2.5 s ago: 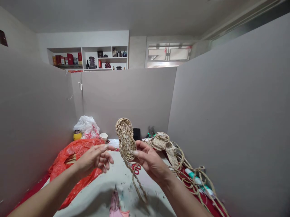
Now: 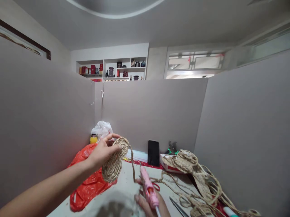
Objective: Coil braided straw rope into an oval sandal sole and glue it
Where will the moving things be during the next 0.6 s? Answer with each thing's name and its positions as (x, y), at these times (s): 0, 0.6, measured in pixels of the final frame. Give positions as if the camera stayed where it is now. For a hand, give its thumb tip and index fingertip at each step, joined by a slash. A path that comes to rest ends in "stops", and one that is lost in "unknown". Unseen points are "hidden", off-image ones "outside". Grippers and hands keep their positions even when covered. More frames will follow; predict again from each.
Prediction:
coiled braided straw sole: (115, 160) (114, 135)
pink hot glue gun: (149, 188) (152, 159)
left hand: (123, 147)/(122, 139) (121, 123)/(118, 115)
right hand: (138, 199)/(138, 183) (141, 158)/(140, 159)

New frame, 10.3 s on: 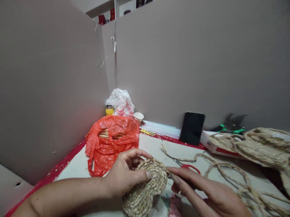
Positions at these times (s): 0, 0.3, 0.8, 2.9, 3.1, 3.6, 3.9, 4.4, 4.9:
coiled braided straw sole: (145, 187) (144, 187) (141, 182) (197, 173) (179, 172) (170, 179) (170, 179) (168, 178) (176, 181)
left hand: (152, 176)/(150, 160) (152, 174)/(149, 158) (148, 164)/(145, 151) (187, 161)/(167, 126) (183, 163)/(173, 139) (186, 167)/(175, 162) (184, 163)/(175, 161) (179, 154)/(176, 153) (182, 163)/(187, 159)
right hand: (177, 179)/(165, 172) (176, 178)/(168, 173) (176, 182)/(169, 178) unknown

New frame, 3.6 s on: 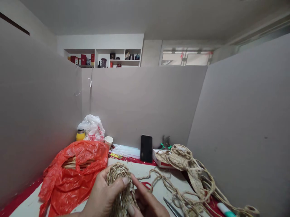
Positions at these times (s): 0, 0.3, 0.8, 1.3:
coiled braided straw sole: (121, 192) (121, 192) (121, 192) (127, 194)
left hand: (129, 178)/(126, 177) (129, 175)/(126, 176) (127, 170)/(127, 169) (131, 177)/(134, 173)

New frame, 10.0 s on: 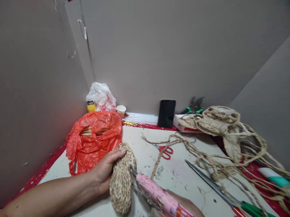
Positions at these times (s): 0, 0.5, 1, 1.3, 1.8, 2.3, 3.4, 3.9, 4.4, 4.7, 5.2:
coiled braided straw sole: (122, 178) (112, 167) (109, 178) (111, 175) (114, 174) (115, 174) (121, 175) (120, 176) (117, 174) (121, 175) (122, 179)
left hand: (127, 153)/(131, 156) (118, 146)/(118, 148) (119, 157)/(122, 154) (120, 158)/(120, 157) (121, 160)/(122, 158) (122, 157)/(122, 157) (128, 169)/(129, 158) (129, 168)/(129, 157) (126, 166)/(127, 154) (128, 167)/(129, 157) (129, 171)/(132, 158)

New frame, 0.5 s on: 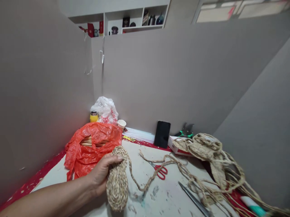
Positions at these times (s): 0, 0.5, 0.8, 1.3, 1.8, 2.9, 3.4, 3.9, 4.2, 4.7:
coiled braided straw sole: (117, 179) (117, 188) (118, 185) (120, 185) (120, 185) (125, 187) (124, 188) (121, 186) (125, 188) (125, 192)
left hand: (124, 159)/(124, 160) (126, 169)/(129, 166) (128, 170)/(127, 169) (128, 172)/(127, 171) (128, 169)/(127, 170) (133, 182)/(133, 171) (134, 181)/(133, 170) (130, 179)/(131, 167) (132, 180)/(133, 170) (133, 184)/(136, 172)

